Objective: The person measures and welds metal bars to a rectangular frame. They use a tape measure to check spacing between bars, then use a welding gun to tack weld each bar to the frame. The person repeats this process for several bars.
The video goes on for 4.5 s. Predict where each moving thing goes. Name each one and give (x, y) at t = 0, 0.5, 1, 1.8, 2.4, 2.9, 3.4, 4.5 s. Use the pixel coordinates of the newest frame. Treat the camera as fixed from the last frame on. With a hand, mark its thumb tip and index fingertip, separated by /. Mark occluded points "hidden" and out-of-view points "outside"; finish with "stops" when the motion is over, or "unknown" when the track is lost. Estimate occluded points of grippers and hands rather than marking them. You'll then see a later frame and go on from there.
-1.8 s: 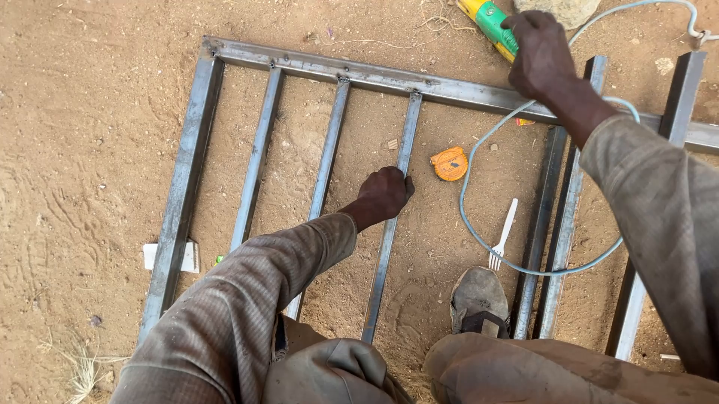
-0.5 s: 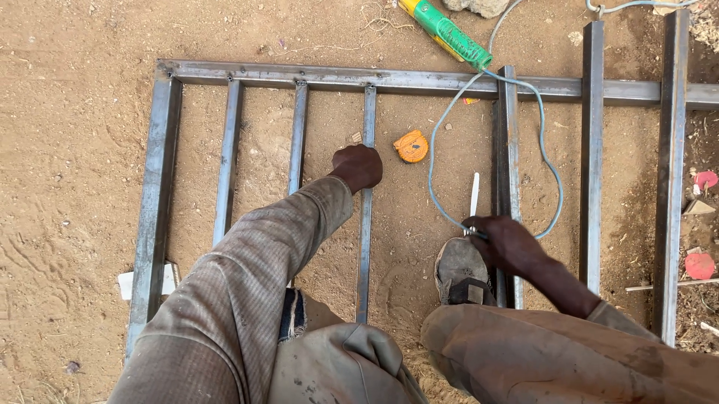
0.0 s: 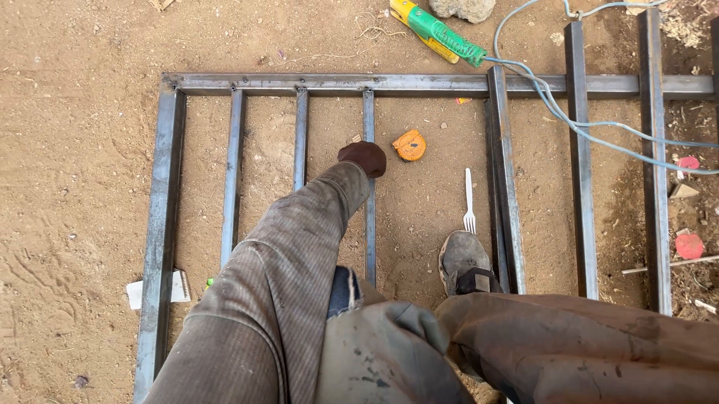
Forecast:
orange tape measure: (409, 145) (409, 145) (409, 145) (409, 145) (409, 145) (409, 145) (409, 145) (426, 148)
thin square steel bar: (508, 202) (508, 202) (510, 208) (449, 196) (453, 189) (454, 181) (443, 189) (457, 184)
light blue welding cable: (542, 150) (619, 72) stops
left hand: (368, 167)/(367, 168) (370, 164)/(371, 168) (376, 164)/(374, 166) (390, 151)/(375, 159) (393, 148)/(381, 157) (389, 158)/(373, 164) (387, 152)/(374, 161) (410, 143)/(390, 141)

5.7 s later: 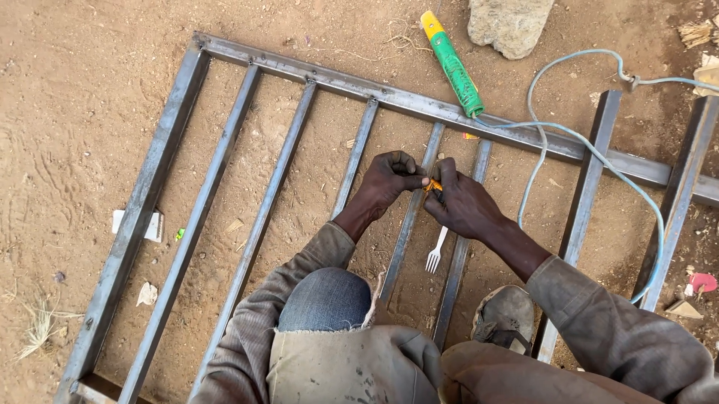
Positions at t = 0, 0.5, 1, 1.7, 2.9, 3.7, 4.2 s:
orange tape measure: (435, 186) (496, 182) (481, 178) (423, 152) (491, 145) stops
left hand: (431, 178)/(416, 170) (420, 231)/(402, 214) (419, 240)/(408, 214) (419, 241)/(407, 216) (418, 240)/(405, 213) stops
right hand: (431, 195)/(440, 178) (486, 185)/(482, 181) (471, 176)/(470, 172) (420, 152)/(425, 150) (486, 142)/(487, 140) stops

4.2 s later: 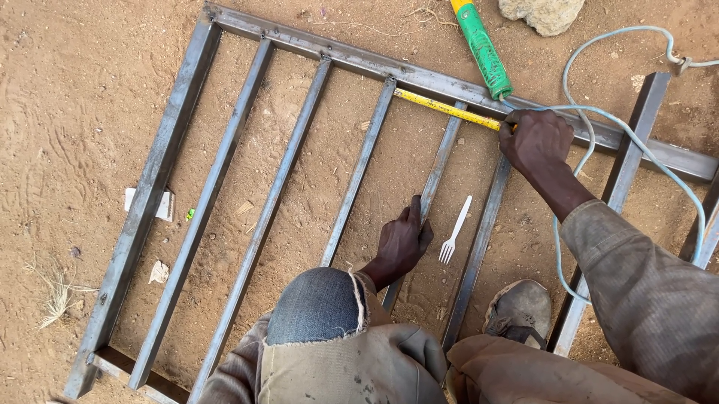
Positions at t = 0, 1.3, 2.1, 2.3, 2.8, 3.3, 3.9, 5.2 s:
green and yellow welding electrode holder: (481, 46) (481, 46) (481, 46) (481, 46) (474, 29) (496, 123) (543, 146) (525, 122)
orange tape measure: (510, 128) (509, 127) (484, 170) (466, 172) (456, 193) stops
thin square steel bar: (427, 200) (428, 192) (431, 185) stops
left hand: (427, 227)/(417, 198) (442, 180)/(431, 169) stops
right hand: (507, 125)/(507, 123) (505, 123)/(505, 122) (466, 157)/(467, 135) (454, 174)/(453, 154) (479, 68)/(494, 29) (515, 146)/(518, 110) (512, 165)/(557, 150) (500, 130)/(524, 99)

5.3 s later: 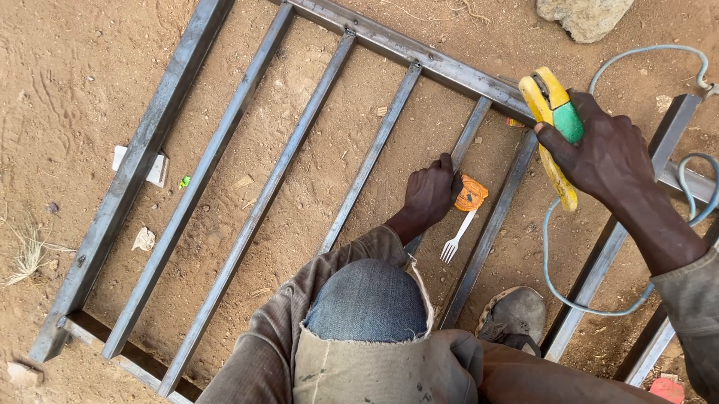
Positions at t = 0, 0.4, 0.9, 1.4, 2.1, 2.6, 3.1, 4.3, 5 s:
green and yellow welding electrode holder: (565, 126) (565, 133) (572, 132) (546, 162) (531, 157) (531, 157) (551, 144) (532, 159) (533, 160)
right hand: (535, 131)/(559, 101) (539, 136)/(566, 111) (544, 136)/(566, 103) (526, 174)/(547, 131) (517, 172)/(530, 122) (517, 170)/(533, 123) (522, 146)/(538, 125) (513, 166)/(530, 125) (515, 166)/(533, 124)

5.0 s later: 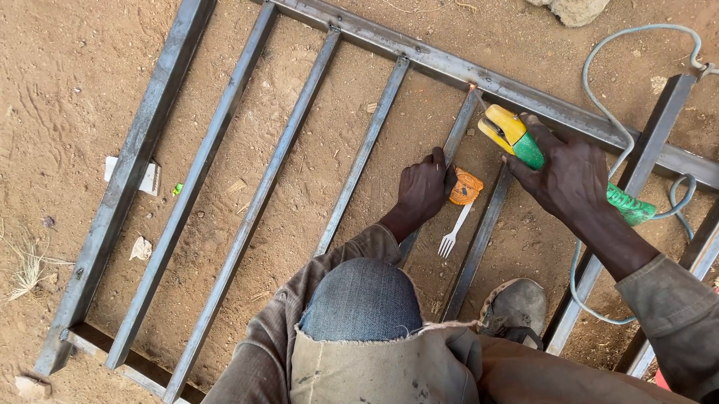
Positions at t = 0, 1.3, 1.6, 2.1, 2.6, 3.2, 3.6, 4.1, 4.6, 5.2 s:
green and yellow welding electrode holder: (527, 150) (532, 152) (528, 150) (531, 151) (529, 152) (527, 149) (573, 80) (571, 74) (593, 88) (593, 88)
orange tape measure: (465, 187) (465, 187) (465, 187) (465, 187) (465, 187) (465, 187) (465, 187) (480, 198) (489, 166) (496, 160)
left hand: (452, 168)/(440, 163) (451, 169)/(441, 165) (453, 174)/(439, 157) (452, 167)/(441, 165) (453, 169)/(440, 164) (454, 176)/(436, 154) (450, 169)/(440, 163) (467, 201)/(478, 185) (504, 177)/(478, 140) (464, 142)/(456, 136)
right hand: (509, 158)/(525, 114) (513, 160)/(532, 116) (513, 160)/(527, 115) (514, 160)/(531, 116) (517, 162)/(530, 116) (509, 159)/(525, 116) (553, 91)/(577, 43) (574, 97)/(572, 58) (501, 187)/(470, 142) (477, 169)/(481, 144)

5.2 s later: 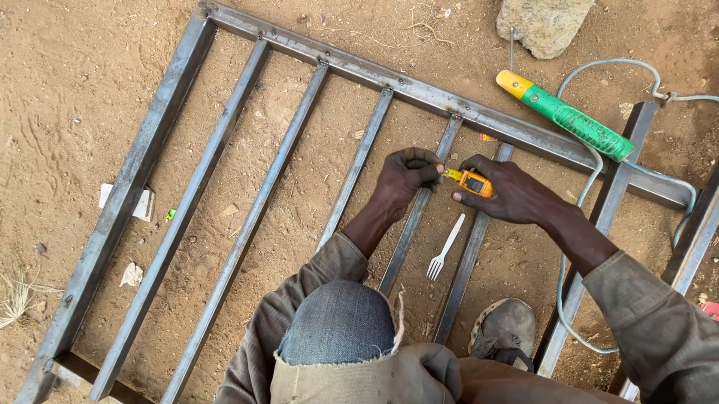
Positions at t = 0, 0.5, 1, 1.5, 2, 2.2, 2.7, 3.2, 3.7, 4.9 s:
orange tape measure: (475, 184) (523, 157) (504, 145) (503, 141) (501, 145) (500, 147) (499, 148) (500, 158) (519, 177) (565, 173)
thin square steel bar: (418, 209) (418, 209) (417, 203) (419, 203) (419, 204) (420, 203) (419, 205) (423, 201) (419, 206) (451, 174)
left hand: (444, 168)/(437, 162) (404, 160)/(395, 155) (431, 186)/(425, 170) (431, 190)/(426, 168) (431, 191)/(427, 168) (433, 193)/(427, 169) (433, 193)/(425, 172) (428, 202)/(424, 170) (427, 206)/(421, 168) (448, 184)/(439, 153)
right hand: (457, 193)/(461, 169) (513, 153)/(515, 152) (503, 145)/(503, 144) (500, 141)/(508, 139) (498, 145)/(506, 143) (497, 148)/(503, 144) (497, 149)/(501, 145) (493, 155)/(496, 154) (506, 170)/(507, 168) (554, 170)/(550, 173)

